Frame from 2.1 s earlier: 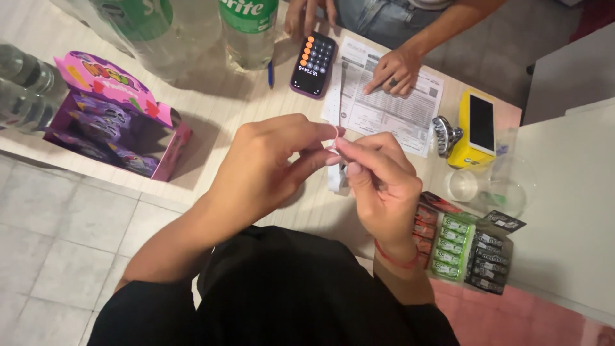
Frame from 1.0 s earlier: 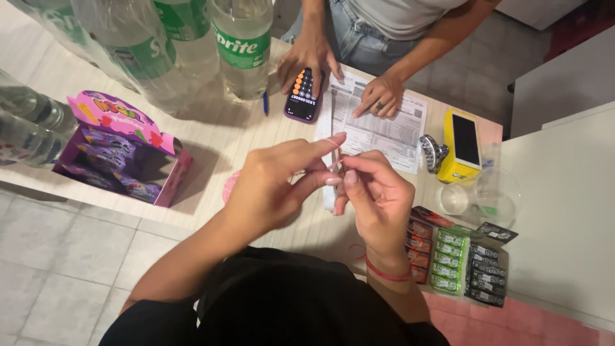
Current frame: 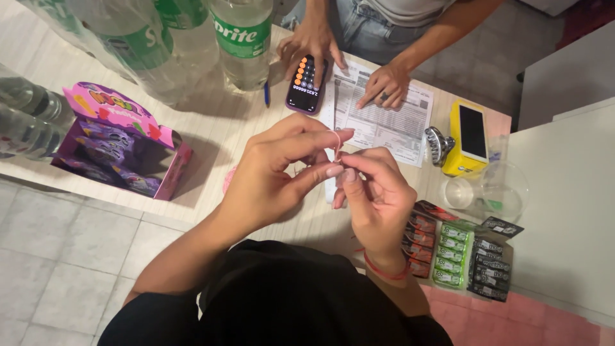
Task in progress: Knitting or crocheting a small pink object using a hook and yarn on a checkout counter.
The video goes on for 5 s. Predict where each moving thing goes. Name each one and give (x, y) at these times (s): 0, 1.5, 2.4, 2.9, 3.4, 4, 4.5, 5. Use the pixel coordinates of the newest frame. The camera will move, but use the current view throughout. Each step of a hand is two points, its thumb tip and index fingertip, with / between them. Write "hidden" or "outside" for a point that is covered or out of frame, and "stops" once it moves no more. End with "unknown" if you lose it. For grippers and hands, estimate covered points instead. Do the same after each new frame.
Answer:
thin metal crochet hook: (338, 161) (345, 159) (347, 159) (341, 162) (338, 158) (340, 149) (340, 152) (337, 156)
small pink crochet piece with working yarn: (335, 161) (333, 160) (326, 162) (329, 163) (331, 158) (334, 148) stops
left hand: (339, 168)/(347, 135) (335, 169)/(346, 130) (329, 163)/(345, 138) (332, 165)/(349, 149) (330, 167)/(351, 137) (331, 152)/(346, 119) (334, 159)/(347, 125) (334, 155)/(345, 119)
right hand: (347, 171)/(341, 161) (359, 159)/(352, 152) (363, 149)/(350, 152) (362, 156)/(343, 157) (347, 168)/(340, 155) stops

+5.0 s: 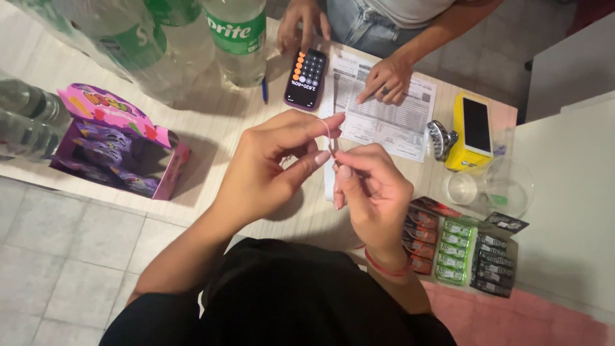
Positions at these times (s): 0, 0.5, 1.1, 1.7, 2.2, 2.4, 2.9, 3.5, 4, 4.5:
left hand: (330, 156)/(339, 118) (329, 158)/(339, 120) (325, 167)/(347, 127) (320, 169)/(342, 126) (325, 171)/(344, 126) (330, 171)/(340, 127) (331, 158)/(343, 123) (336, 171)/(343, 130) (325, 146)/(338, 127) (324, 140)/(334, 124)
right hand: (343, 168)/(336, 158) (343, 162)/(337, 152) (348, 164)/(339, 146) (359, 155)/(354, 150) (357, 152)/(348, 150) (351, 166)/(348, 150) (345, 163)/(341, 151) (337, 165)/(339, 154) (339, 162)/(346, 149) (339, 161)/(344, 151)

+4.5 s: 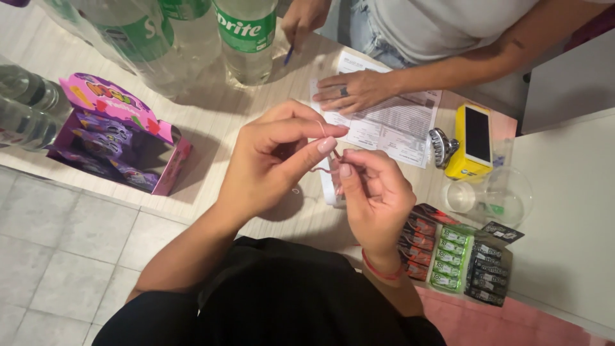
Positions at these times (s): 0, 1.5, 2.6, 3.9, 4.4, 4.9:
thin metal crochet hook: (338, 157) (329, 161) (330, 169) (332, 179) (330, 180) (328, 173)
small pink crochet piece with working yarn: (329, 157) (322, 168) (322, 166) (307, 184) (320, 180) (324, 170)
left hand: (332, 145)/(343, 129) (295, 163)/(320, 146) (319, 163)/(322, 170) (315, 164)/(312, 186) (323, 177)/(327, 187) (320, 177)/(333, 157)
right hand: (345, 166)/(350, 156) (335, 171)/(339, 153) (342, 169)/(335, 164) (358, 170)/(333, 178) (348, 170)/(330, 176) (340, 175)/(333, 167)

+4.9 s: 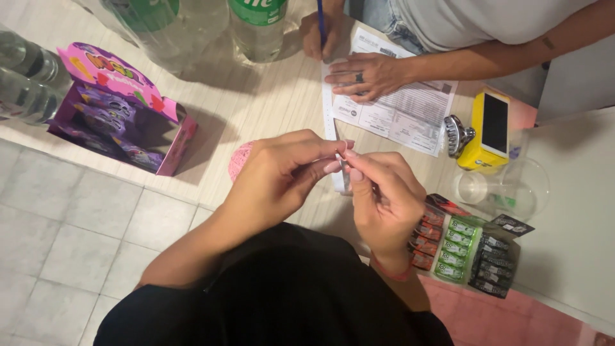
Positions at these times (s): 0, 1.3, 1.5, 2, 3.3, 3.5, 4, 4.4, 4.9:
thin metal crochet hook: (344, 161) (350, 154) (349, 155) (351, 154) (358, 151) (360, 156) (350, 164) (345, 172) (341, 167)
small pink crochet piece with working yarn: (339, 159) (346, 142) (345, 143) (346, 142) (330, 163) (316, 169) (306, 170) (312, 171) (328, 166)
left hand: (336, 166)/(350, 144) (321, 149)/(343, 124) (323, 146)/(347, 128) (333, 147)/(346, 121) (331, 165)/(352, 144) (323, 166)/(349, 150) (309, 168)/(337, 160) (307, 168)/(336, 170) (316, 171)/(350, 161)
right hand: (356, 165)/(349, 155) (355, 162)/(352, 147) (355, 165)/(351, 152) (355, 164)/(353, 143) (376, 150)/(364, 151) (386, 151)/(360, 152) (371, 158)/(350, 154) (372, 157)/(343, 159) (358, 160)/(345, 155)

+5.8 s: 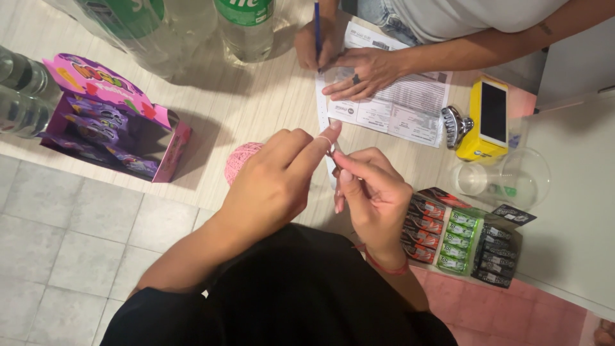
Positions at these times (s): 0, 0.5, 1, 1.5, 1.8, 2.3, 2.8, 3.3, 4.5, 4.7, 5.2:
thin metal crochet hook: (335, 161) (343, 156) (350, 152) (353, 154) (354, 161) (352, 170) (347, 178) (346, 190) (346, 164) stops
small pink crochet piece with working yarn: (329, 149) (339, 141) (326, 164) (317, 172) (304, 178) (299, 182) (303, 185) (308, 193) (335, 161) (337, 162) (343, 153)
left hand: (301, 164)/(335, 127) (309, 154)/(338, 124) (326, 166)/(352, 142) (323, 167)/(347, 150) (312, 176)/(341, 164) (306, 178)/(340, 180) (311, 181)/(341, 189) (310, 192)/(342, 201) (323, 165)/(352, 150) (325, 169)/(331, 174) (314, 159)/(350, 135)
right hand: (343, 171)/(335, 156) (348, 164)/(344, 144) (371, 151)/(355, 149) (369, 152)/(358, 150) (367, 160)/(354, 156) (363, 156)/(351, 161) (392, 152)/(350, 167) (373, 160)/(347, 181) (359, 173)/(347, 159) (357, 176)/(348, 158) (359, 170)/(352, 157)

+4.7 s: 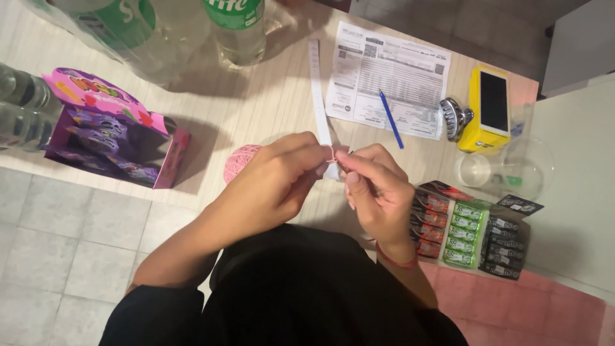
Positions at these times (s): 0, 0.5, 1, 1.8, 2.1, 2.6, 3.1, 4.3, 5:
thin metal crochet hook: (340, 163) (342, 161) (349, 154) (350, 155) (349, 155) (348, 154) (348, 151) (356, 156) (340, 162)
small pink crochet piece with working yarn: (329, 161) (336, 152) (343, 142) (344, 151) (345, 145) (341, 135) (342, 133) (328, 156) (333, 162)
left hand: (317, 169)/(324, 173) (307, 159)/(341, 133) (311, 148)/(344, 119) (353, 165)/(354, 139) (338, 149)/(350, 140) (336, 144)/(349, 112) (333, 131)/(349, 110) (322, 157)/(347, 151) (340, 163)/(344, 170)
right hand: (350, 174)/(340, 157) (352, 169)/(344, 156) (355, 161)/(349, 147) (359, 161)/(352, 149) (361, 160)/(353, 149) (352, 163)/(348, 150) (352, 163)/(348, 147) (347, 154)/(352, 148) (352, 160)/(344, 155)

